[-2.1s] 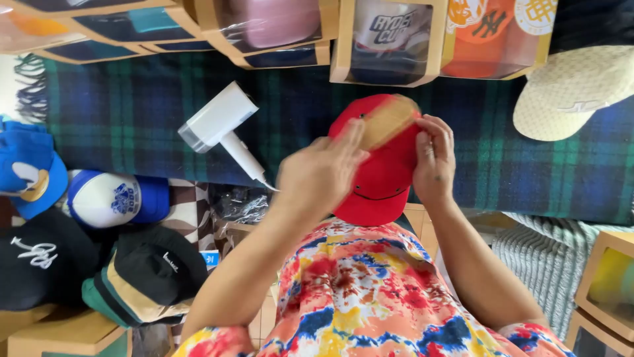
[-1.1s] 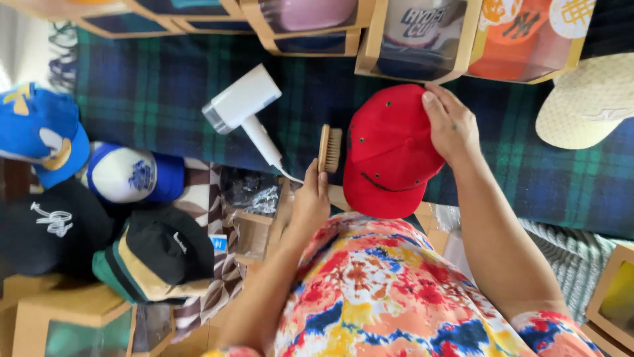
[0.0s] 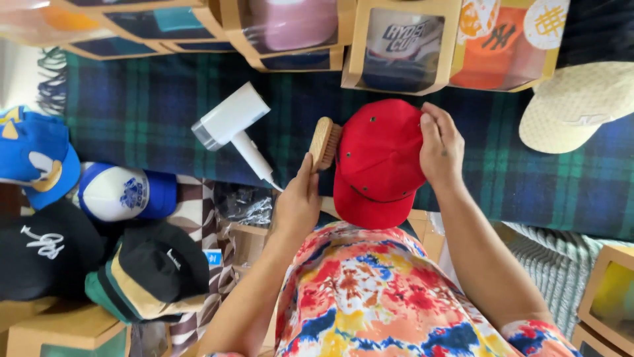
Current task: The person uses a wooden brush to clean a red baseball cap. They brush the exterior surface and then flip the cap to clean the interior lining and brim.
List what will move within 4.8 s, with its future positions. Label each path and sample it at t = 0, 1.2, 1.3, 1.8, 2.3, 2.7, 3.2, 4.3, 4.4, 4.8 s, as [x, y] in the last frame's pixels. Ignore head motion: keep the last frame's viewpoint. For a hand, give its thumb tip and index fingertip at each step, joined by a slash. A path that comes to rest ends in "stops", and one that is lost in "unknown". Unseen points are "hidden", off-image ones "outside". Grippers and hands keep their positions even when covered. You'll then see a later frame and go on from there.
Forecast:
red baseball cap: [379, 163] [393, 157] [393, 157] [378, 168] [381, 167] [380, 169] [379, 161] [383, 158] stops
wooden brush: [323, 148] [329, 145] [340, 151] [403, 118] [384, 104] [428, 108] [393, 164] [342, 213] [348, 205] [458, 216]
left hand: [317, 178]/[311, 155] [339, 184]/[331, 178] [355, 186]/[344, 182] [351, 199]/[334, 176] [350, 192]/[336, 173] [350, 196]/[336, 179] [350, 196]/[335, 175] [298, 188]/[338, 198] [302, 185]/[340, 197] [339, 195]/[340, 194]
right hand: [427, 116]/[424, 105] [341, 220]/[349, 175] [349, 214]/[358, 170] [422, 145]/[426, 128] [411, 113]/[415, 119] [458, 124]/[454, 136] [410, 190]/[417, 186] [355, 230]/[370, 229] [359, 225]/[372, 223] [468, 235]/[478, 244]

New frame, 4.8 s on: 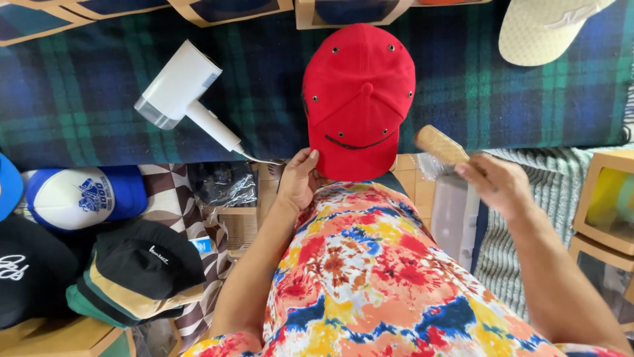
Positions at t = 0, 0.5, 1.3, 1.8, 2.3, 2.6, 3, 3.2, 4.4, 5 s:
red baseball cap: [358, 102] [354, 101] [354, 103] [355, 104] [355, 104] [356, 107] [363, 95] [362, 93] [364, 87] [365, 84]
wooden brush: [446, 150] [441, 150] [407, 159] [408, 151] [358, 146] [422, 76] [411, 65] [420, 84] [411, 42] [416, 49]
left hand: [317, 153]/[318, 152] [312, 151]/[315, 153] [319, 154]/[319, 156] [320, 153]/[323, 155] [319, 153]/[323, 156] [321, 153]/[314, 149] [379, 128]/[366, 96] [374, 131]/[364, 98] [377, 127]/[367, 94] [376, 127]/[368, 93]
right hand: [460, 167]/[470, 175] [456, 165]/[462, 165] [430, 169]/[443, 175] [431, 167]/[439, 168] [380, 160]/[399, 157] [432, 93]/[424, 114] [420, 101]/[428, 82] [426, 115]/[435, 93] [427, 78]/[436, 47] [445, 62]/[435, 56]

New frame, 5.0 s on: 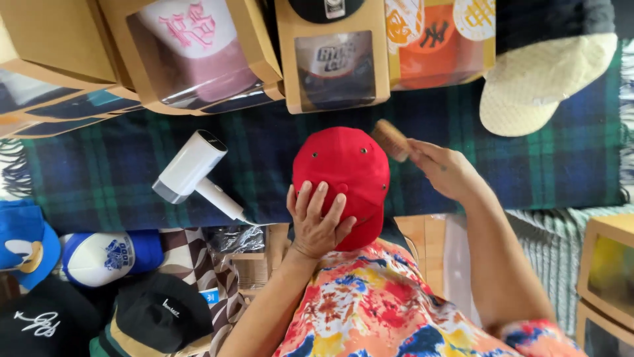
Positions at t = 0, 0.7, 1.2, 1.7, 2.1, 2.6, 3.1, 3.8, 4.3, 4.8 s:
wooden brush: [394, 142] [397, 150] [395, 180] [414, 175] [411, 152] [328, 167] [375, 142] [370, 149] [324, 156] [358, 179]
left hand: [354, 220]/[344, 195] [354, 222]/[345, 196] [353, 222]/[344, 196] [352, 226]/[342, 200] [343, 223]/[337, 201] [322, 189]/[320, 173] [363, 143]/[340, 149] [352, 149]/[330, 157] [304, 188]/[296, 182] [333, 197]/[335, 172]
right hand: [419, 156]/[413, 147] [412, 178]/[411, 158] [396, 211]/[404, 185] [419, 206]/[424, 193] [415, 177]/[421, 177] [331, 230]/[330, 208] [334, 217]/[333, 214] [335, 216]/[333, 212] [350, 206]/[350, 201] [344, 214]/[346, 213]

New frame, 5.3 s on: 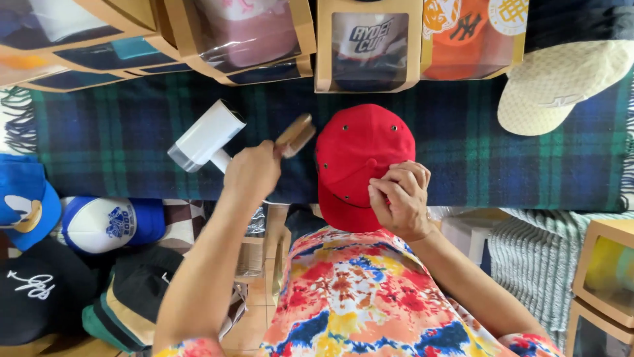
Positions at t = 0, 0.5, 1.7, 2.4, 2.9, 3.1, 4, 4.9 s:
wooden brush: [293, 138] [298, 156] [292, 175] [314, 151] [364, 110] [293, 156] [306, 187] [320, 229]
left hand: [283, 151]/[270, 159] [288, 170]/[280, 173] [290, 200]/[290, 196] [309, 180]/[305, 172] [349, 131]/[333, 135] [283, 170]/[277, 178] [304, 205]/[304, 210] [275, 215]/[290, 211]
right hand: [370, 185]/[371, 182] [387, 157]/[396, 139] [396, 147]/[401, 124] [405, 144]/[406, 122] [413, 138]/[404, 123] [408, 136]/[395, 121] [412, 143]/[413, 129] [335, 241]/[342, 231]

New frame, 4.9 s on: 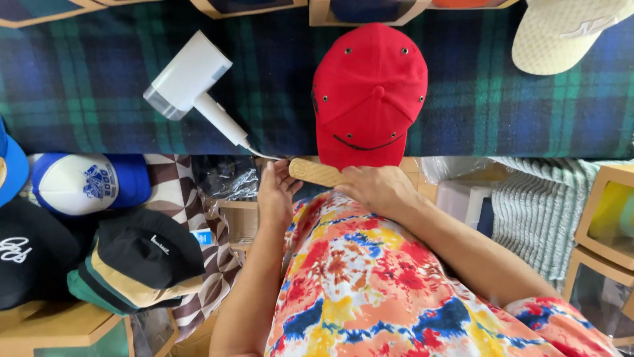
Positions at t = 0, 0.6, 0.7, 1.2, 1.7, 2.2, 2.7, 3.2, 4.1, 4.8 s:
red baseball cap: [368, 97] [369, 99] [368, 100] [373, 89] [372, 94] [371, 101] [291, 73] [319, 58] [414, 112] [413, 108]
wooden brush: [320, 174] [359, 164] [393, 155] [428, 73] [470, 80] [462, 86] [462, 86] [462, 86] [460, 72] [429, 83]
left hand: [269, 165]/[285, 161] [322, 143]/[323, 137] [322, 144]/[323, 137] [363, 128]/[339, 89] [352, 126]/[333, 86] [335, 107]/[302, 81] [254, 64]/[240, 54] [250, 97]/[232, 49] [366, 105]/[364, 86] [376, 130]/[366, 108]
right hand: [336, 188]/[343, 178] [379, 176]/[378, 165] [411, 160]/[416, 147] [434, 102]/[434, 117] [458, 116]/[470, 96] [433, 80]/[417, 70] [348, 47]/[341, 42] [370, 63]/[380, 8] [455, 102]/[466, 98] [429, 114]/[441, 94]

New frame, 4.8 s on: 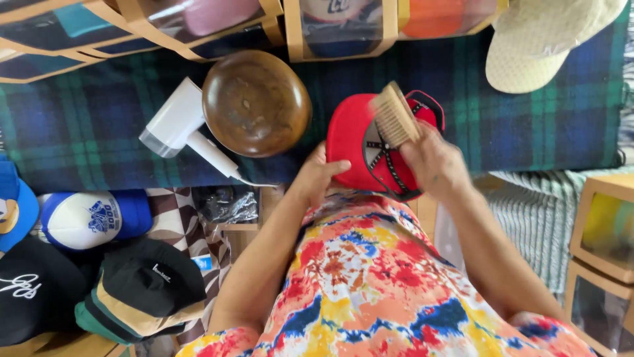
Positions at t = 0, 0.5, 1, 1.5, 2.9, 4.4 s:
red baseball cap: [384, 144] [388, 146] [401, 141] [388, 142] [386, 146] [389, 150]
wooden brush: [398, 120] [377, 121] [366, 159] [385, 98] [391, 104] [375, 147]
left hand: [356, 163]/[346, 142] [362, 171]/[351, 150] [377, 180]/[368, 162] [368, 178]/[357, 161] [361, 179]/[353, 159] [360, 182]/[354, 166]
right hand: [402, 147]/[412, 128] [390, 144]/[402, 143] [386, 168]/[392, 163] [397, 118]/[411, 119] [413, 134]/[414, 131] [390, 162]/[406, 158]

